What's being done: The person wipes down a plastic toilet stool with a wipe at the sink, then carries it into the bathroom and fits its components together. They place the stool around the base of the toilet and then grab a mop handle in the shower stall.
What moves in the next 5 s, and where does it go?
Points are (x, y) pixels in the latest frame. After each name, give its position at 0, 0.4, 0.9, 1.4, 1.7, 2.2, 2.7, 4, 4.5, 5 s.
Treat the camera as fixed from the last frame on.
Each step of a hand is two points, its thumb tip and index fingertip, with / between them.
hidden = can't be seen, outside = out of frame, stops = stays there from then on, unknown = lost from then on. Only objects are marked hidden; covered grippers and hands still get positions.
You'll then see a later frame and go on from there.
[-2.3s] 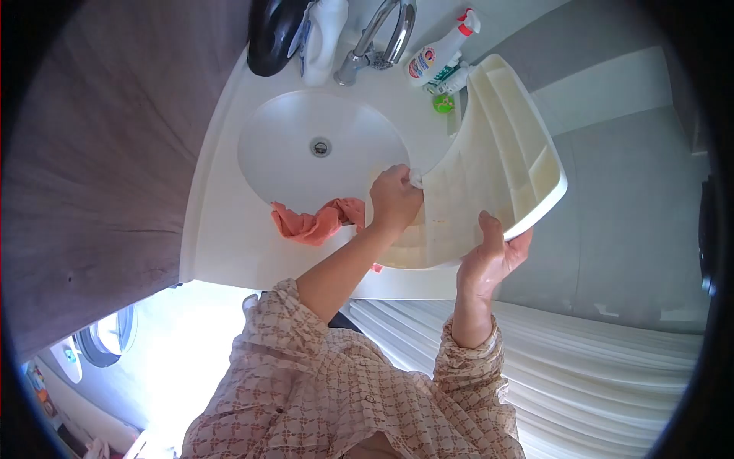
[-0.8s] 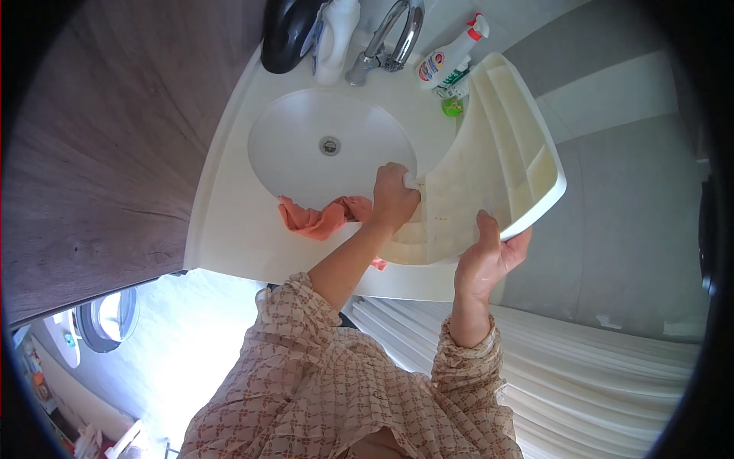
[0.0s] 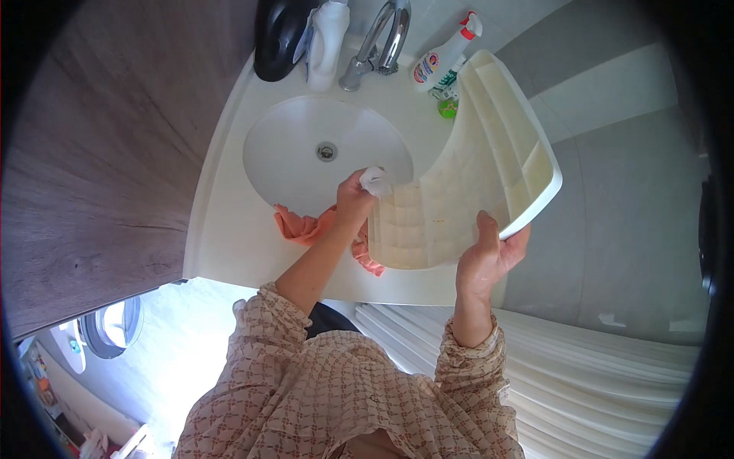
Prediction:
cream curved plastic stool top: (473, 184) (468, 182) (459, 174) (462, 177) (458, 175) (462, 177) (466, 176) (468, 168) (460, 169) (438, 175)
crumpled white wipe: (374, 180) (395, 188) (388, 188) (390, 178) (409, 186) (377, 179) (410, 179) (430, 209) (423, 211) (413, 213)
left hand: (382, 189)/(385, 173) (387, 193)/(394, 177) (386, 190)/(389, 176) (388, 184)/(386, 170) (395, 194)/(411, 178) (383, 189)/(388, 177) (399, 203)/(408, 189) (435, 216)/(411, 202) (428, 215)/(412, 208) (417, 221)/(404, 216)
right hand: (485, 216)/(503, 194) (484, 210)/(499, 189) (480, 194)/(495, 172) (493, 191)/(501, 177) (481, 184)/(490, 169) (489, 189)/(498, 177) (488, 197)/(495, 182) (478, 207)/(498, 180) (468, 214)/(491, 188) (445, 221)/(473, 196)

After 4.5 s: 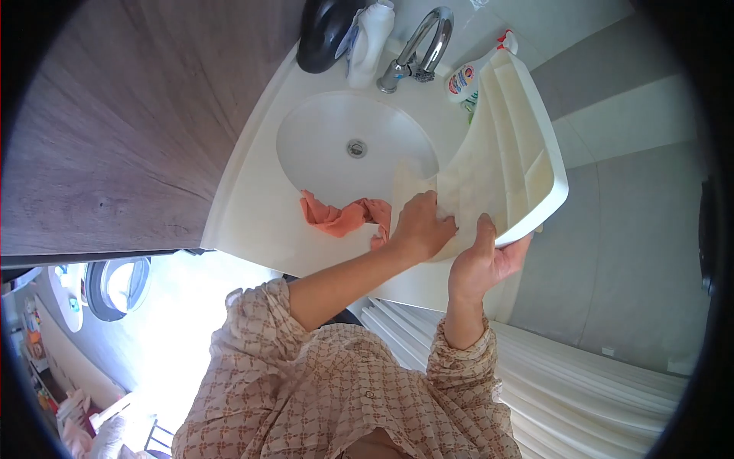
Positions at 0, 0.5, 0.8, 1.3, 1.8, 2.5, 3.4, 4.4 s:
cream curved plastic stool top: (484, 178) (464, 181) (466, 182) (478, 178) stops
crumpled white wipe: (444, 215) (434, 214) (405, 210) (420, 199) (447, 186) (414, 192) (423, 219) (417, 198)
left hand: (448, 219)/(434, 210) (437, 222)/(426, 217) (399, 214)/(411, 202) (421, 202)/(428, 181) (444, 194)/(447, 177) (407, 189)/(420, 172) (414, 216)/(440, 209) (413, 206)/(426, 175)
right hand: (486, 219)/(510, 199) (466, 223)/(493, 203) (481, 218)/(502, 200) (494, 208)/(511, 190) (488, 205)/(509, 185) (490, 202)/(508, 181) (491, 201)/(509, 180) (492, 212)/(511, 191)

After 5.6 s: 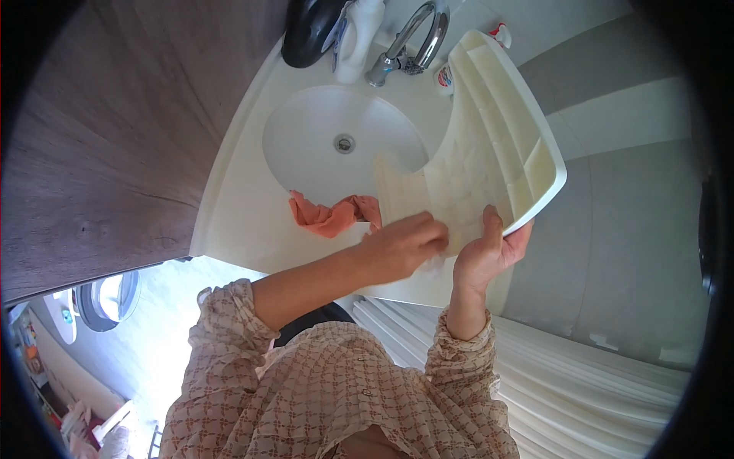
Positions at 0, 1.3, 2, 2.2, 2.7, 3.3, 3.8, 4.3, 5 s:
crumpled white wipe: (434, 262) hidden (437, 229) hidden hidden hidden (426, 236) (401, 193) (418, 197)
left hand: (427, 261)/(443, 247) (433, 225)/(443, 218) (428, 222)/(450, 207) (430, 225)/(446, 216) (432, 221)/(446, 210) (432, 231)/(447, 212) (421, 223)/(449, 209) (384, 200)/(411, 180) (406, 204)/(421, 183)

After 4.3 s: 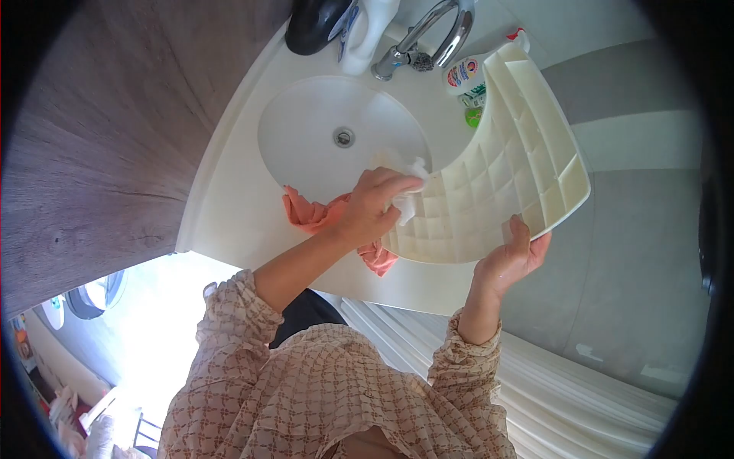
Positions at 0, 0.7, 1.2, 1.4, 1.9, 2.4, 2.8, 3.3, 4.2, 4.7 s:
cream curved plastic stool top: (495, 189) (488, 190) (488, 189) (485, 192) (487, 194) (489, 195) (485, 203) stops
crumpled white wipe: (407, 197) (424, 203) (433, 231) (422, 223) (423, 248) (425, 240) (406, 214) (406, 214) (409, 255) (381, 230)
left hand: (388, 203)/(420, 184) (411, 209)/(428, 187) (424, 235)/(444, 211) (411, 210)/(439, 205) (425, 240)/(443, 235) (416, 228)/(440, 224) (388, 220)/(412, 197) (394, 200)/(419, 194) (402, 247)/(416, 231) (365, 236)/(393, 221)
right hand: (519, 218)/(533, 201) (515, 217)/(530, 201) (515, 215)/(529, 199) (512, 218)/(526, 202) (514, 221)/(527, 206) (515, 221)/(530, 206) (523, 228)/(534, 211) (520, 233)/(535, 215) (516, 232)/(532, 216) (520, 235)/(533, 221)

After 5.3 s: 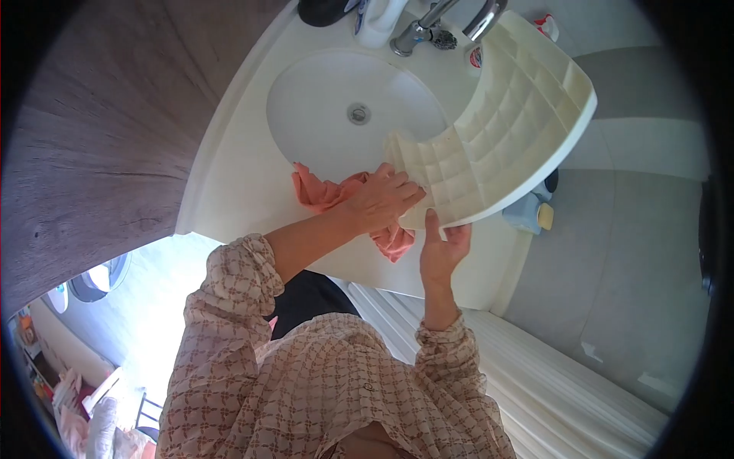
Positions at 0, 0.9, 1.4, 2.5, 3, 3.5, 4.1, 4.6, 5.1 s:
cream curved plastic stool top: (493, 155) (518, 204) (524, 250) (589, 259) (595, 253) (602, 255) (601, 235) (605, 241) (591, 224)
crumpled white wipe: (416, 198) (459, 160) hidden (509, 260) (499, 292) (524, 263) (542, 285) (555, 301) (550, 294)
left hand: (404, 211)/(416, 196) (428, 157)/(480, 143) (507, 228)/(533, 240) (485, 263)/(507, 273) (488, 290)/(509, 290) (519, 258)/(536, 256) (496, 310)/(520, 302) (538, 296)/(564, 302) (495, 291)/(533, 286)
right hand: (437, 211)/(451, 199) (522, 273)/(522, 263) (528, 306)/(536, 275) (547, 325)/(570, 299) (550, 328)/(572, 306) (546, 336)/(568, 318) (543, 323)/(569, 313) (557, 317)/(575, 307) (548, 312)/(571, 300)

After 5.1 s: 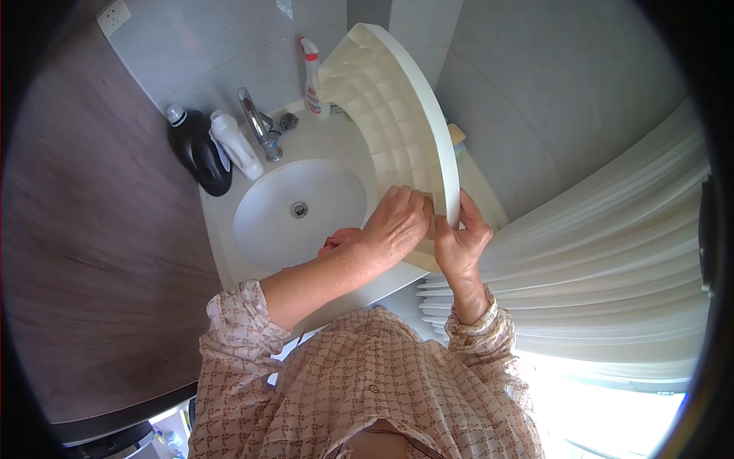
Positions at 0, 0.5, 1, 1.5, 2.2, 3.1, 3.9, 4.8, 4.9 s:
cream curved plastic stool top: (396, 138) (390, 135) (411, 137) (428, 140) (428, 144) (410, 157) (426, 172) (417, 180) (418, 181)
crumpled white wipe: (392, 215) (383, 216) (375, 216) (401, 263) (340, 205) (357, 199) (300, 117) (324, 93) (327, 92)
left hand: (393, 242)/(412, 213) (406, 219)/(409, 209) (369, 221)/(384, 202) (390, 260)/(412, 247) (338, 211)/(349, 192) (351, 205)/(365, 187) (295, 126)/(295, 101) (318, 101)/(315, 92) (318, 101)/(316, 91)
right hand: (443, 214)/(454, 187) (433, 205)/(442, 182) (451, 216)/(461, 196) (458, 219)/(466, 194) (465, 232)/(473, 201) (455, 233)/(466, 206) (477, 240)/(476, 204) (497, 236)/(482, 196) (493, 235)/(477, 195)

